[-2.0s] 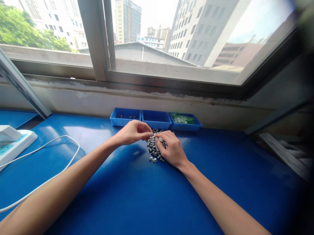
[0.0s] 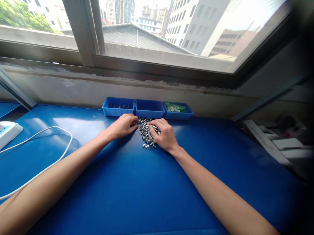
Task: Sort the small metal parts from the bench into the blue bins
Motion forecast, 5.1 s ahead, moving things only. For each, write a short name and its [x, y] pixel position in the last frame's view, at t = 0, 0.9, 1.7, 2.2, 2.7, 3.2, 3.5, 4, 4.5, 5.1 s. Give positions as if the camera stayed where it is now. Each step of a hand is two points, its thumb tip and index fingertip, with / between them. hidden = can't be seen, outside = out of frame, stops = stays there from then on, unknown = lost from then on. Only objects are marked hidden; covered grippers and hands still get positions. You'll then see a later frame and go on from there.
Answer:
small metal screw: [138, 124] [126, 102] hidden hidden hidden hidden hidden hidden hidden hidden
small metal screw: hidden hidden hidden [142, 124] [141, 113] hidden hidden hidden hidden hidden
small metal screw: hidden hidden hidden hidden hidden hidden hidden [139, 126] [139, 117] hidden
left hand: [138, 125]/[139, 125] [129, 104]/[128, 101] [141, 130]/[142, 131] [141, 126]/[142, 127] [145, 113]/[140, 116] [138, 111]/[139, 109] [141, 130]/[144, 129] [137, 128]/[139, 129] [138, 117]/[139, 115] [141, 124]/[147, 122]

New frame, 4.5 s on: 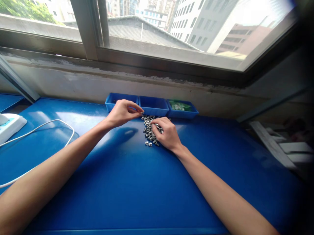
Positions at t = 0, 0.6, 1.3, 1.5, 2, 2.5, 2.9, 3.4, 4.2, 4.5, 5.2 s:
small metal screw: hidden hidden hidden hidden hidden hidden hidden hidden hidden [144, 121] [136, 102]
left hand: [142, 114]/[143, 112] [145, 121]/[150, 120] [143, 122]/[147, 121] [148, 121]/[148, 120] [146, 123]/[145, 123] [139, 129]/[143, 126] [142, 125]/[146, 123] [141, 118]/[145, 116] [141, 123]/[147, 123] [142, 121]/[147, 120] [140, 101]/[136, 103]

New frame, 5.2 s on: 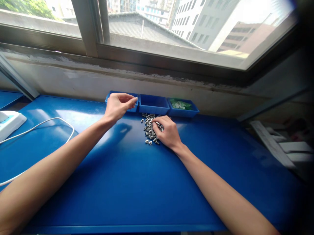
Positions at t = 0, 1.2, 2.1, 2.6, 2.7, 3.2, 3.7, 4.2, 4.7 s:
small metal screw: hidden [143, 121] [139, 107] hidden hidden hidden hidden hidden hidden
small metal screw: hidden hidden hidden hidden hidden [143, 121] [147, 116] [129, 99] hidden
left hand: [140, 99]/[136, 101] [141, 121]/[144, 122] [142, 106]/[140, 107] [139, 109]/[142, 107] [142, 117]/[147, 114] [142, 122]/[144, 123] [146, 117]/[148, 116] [129, 100]/[133, 99] [145, 124]/[153, 121]
right hand: [154, 123]/[151, 123] [154, 124]/[151, 123] [153, 123]/[150, 124] [153, 124]/[150, 124] [153, 124]/[150, 124] [153, 124]/[150, 124] [153, 124]/[150, 124] [153, 124]/[150, 124] [159, 120]/[156, 121]

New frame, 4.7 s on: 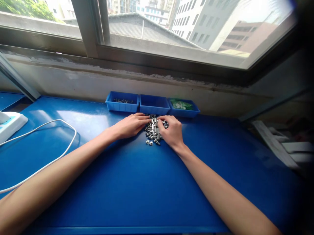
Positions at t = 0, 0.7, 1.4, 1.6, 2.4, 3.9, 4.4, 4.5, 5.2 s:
small metal screw: hidden [146, 115] [123, 96] hidden hidden hidden hidden hidden hidden
small metal screw: hidden hidden hidden hidden [145, 123] [133, 100] hidden hidden hidden
small metal screw: hidden hidden hidden hidden hidden hidden hidden [143, 122] [137, 108]
left hand: [145, 124]/[153, 122] [145, 117]/[147, 115] [126, 98]/[126, 96] [128, 99]/[132, 95] [142, 123]/[147, 123] [134, 100]/[135, 97] [142, 122]/[144, 122] [143, 123]/[145, 122] [139, 108]/[137, 108]

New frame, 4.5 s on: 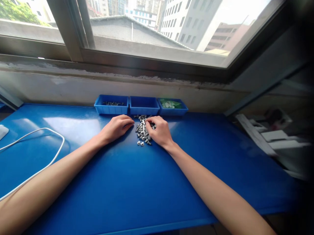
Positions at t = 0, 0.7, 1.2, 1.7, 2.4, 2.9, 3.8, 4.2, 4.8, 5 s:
small metal screw: [133, 123] [126, 111] hidden hidden hidden hidden hidden hidden hidden hidden
small metal screw: hidden [132, 126] [132, 125] [132, 125] [129, 118] [118, 104] hidden hidden hidden hidden
small metal screw: hidden hidden hidden hidden hidden hidden hidden hidden [137, 126] [137, 119]
left hand: [133, 125]/[135, 124] [128, 110]/[127, 110] [130, 118]/[134, 114] [135, 128]/[136, 127] [130, 119]/[133, 111] [117, 104]/[119, 95] [134, 120]/[137, 120] [136, 118]/[137, 116] [136, 129]/[139, 125] [136, 122]/[137, 118]

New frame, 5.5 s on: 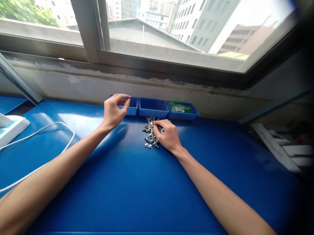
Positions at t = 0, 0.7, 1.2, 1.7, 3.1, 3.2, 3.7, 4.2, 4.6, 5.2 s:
small metal screw: hidden [147, 123] [145, 121] [128, 98] hidden hidden hidden hidden hidden hidden
small metal screw: hidden hidden hidden hidden [145, 122] [145, 121] [133, 104] hidden hidden hidden
small metal screw: hidden hidden hidden hidden hidden hidden hidden hidden [142, 119] [132, 106]
left hand: [131, 101]/[132, 99] [142, 124]/[149, 125] [145, 121]/[146, 115] [132, 100]/[130, 97] [147, 122]/[145, 123] [146, 120]/[144, 120] [134, 105]/[134, 101] [140, 127]/[149, 127] [144, 120]/[144, 117] [134, 104]/[132, 103]

